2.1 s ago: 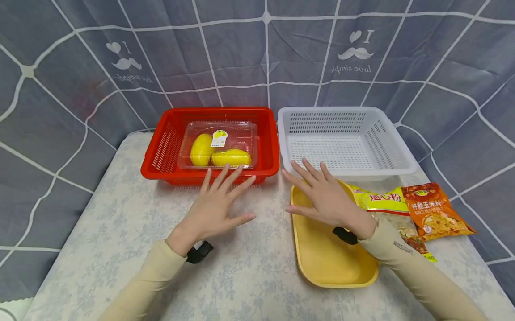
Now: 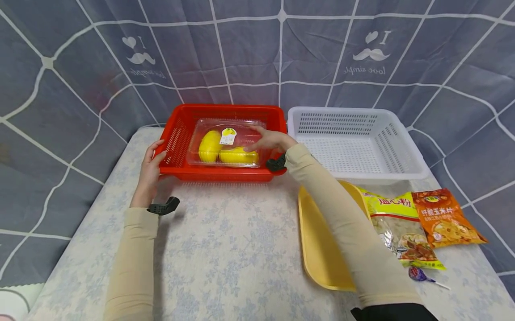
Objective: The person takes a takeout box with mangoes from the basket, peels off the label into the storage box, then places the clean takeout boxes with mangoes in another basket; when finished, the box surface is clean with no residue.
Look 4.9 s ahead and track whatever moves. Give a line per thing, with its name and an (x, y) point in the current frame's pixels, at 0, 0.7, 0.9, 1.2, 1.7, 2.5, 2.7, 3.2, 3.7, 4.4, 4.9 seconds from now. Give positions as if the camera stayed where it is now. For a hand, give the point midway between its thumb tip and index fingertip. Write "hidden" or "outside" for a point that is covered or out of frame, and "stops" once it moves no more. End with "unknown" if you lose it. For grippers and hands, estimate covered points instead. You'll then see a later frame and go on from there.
clear plastic takeout box with mangoes: (228, 144) (230, 141) (235, 133) (248, 120) (279, 134) (271, 197) (260, 208) (242, 223) (233, 219) stops
white and yellow mango label: (229, 136) (229, 132) (234, 123) (250, 109) (284, 123) (275, 187) (264, 197) (240, 213) (232, 209) stops
left hand: (160, 144) (160, 144) (160, 144) (160, 144) (160, 144) (160, 144) (160, 144) (160, 144) (160, 144) (147, 144) (193, 193)
right hand: (244, 137) (247, 131) (254, 125) (274, 115) (316, 132) (312, 190) (300, 199) (272, 213) (260, 210) stops

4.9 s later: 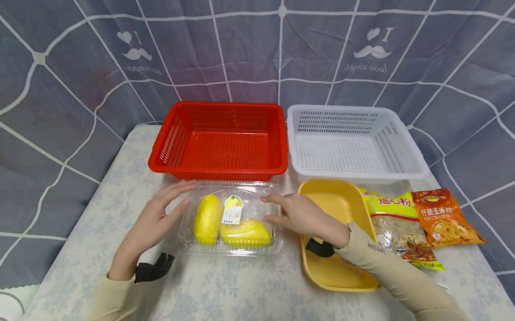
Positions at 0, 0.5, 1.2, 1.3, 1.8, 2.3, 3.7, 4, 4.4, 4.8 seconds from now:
white and yellow mango label: (233, 210) (232, 210) (232, 210) (232, 210) (232, 210) (232, 211) (312, 210) (325, 216) (324, 221) (324, 222)
left hand: (191, 194) (218, 206) stops
right hand: (260, 211) (261, 211) (245, 192) (239, 195) (228, 206) (229, 204) (314, 204) (326, 212) stops

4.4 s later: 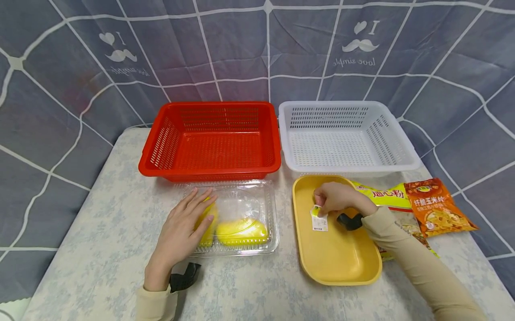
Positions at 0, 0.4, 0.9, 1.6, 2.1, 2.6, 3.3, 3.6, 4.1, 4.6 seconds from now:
clear plastic takeout box with mangoes: (228, 218) (228, 218) (228, 218) (228, 218) (228, 218) (228, 218) (228, 220) (228, 221) (233, 227) (269, 177)
right hand: (320, 212) (319, 212) (352, 167) (406, 134) stops

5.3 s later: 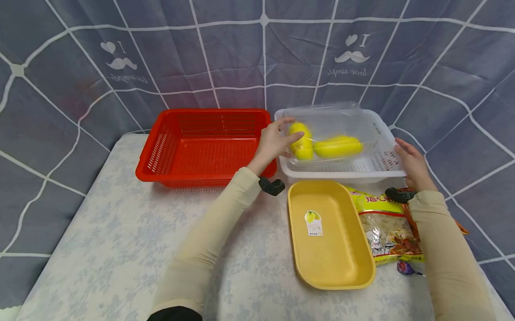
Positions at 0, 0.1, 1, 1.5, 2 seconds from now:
clear plastic takeout box with mangoes: (328, 137) (328, 139) (330, 151) stops
left hand: (297, 127) (300, 128) (305, 139) stops

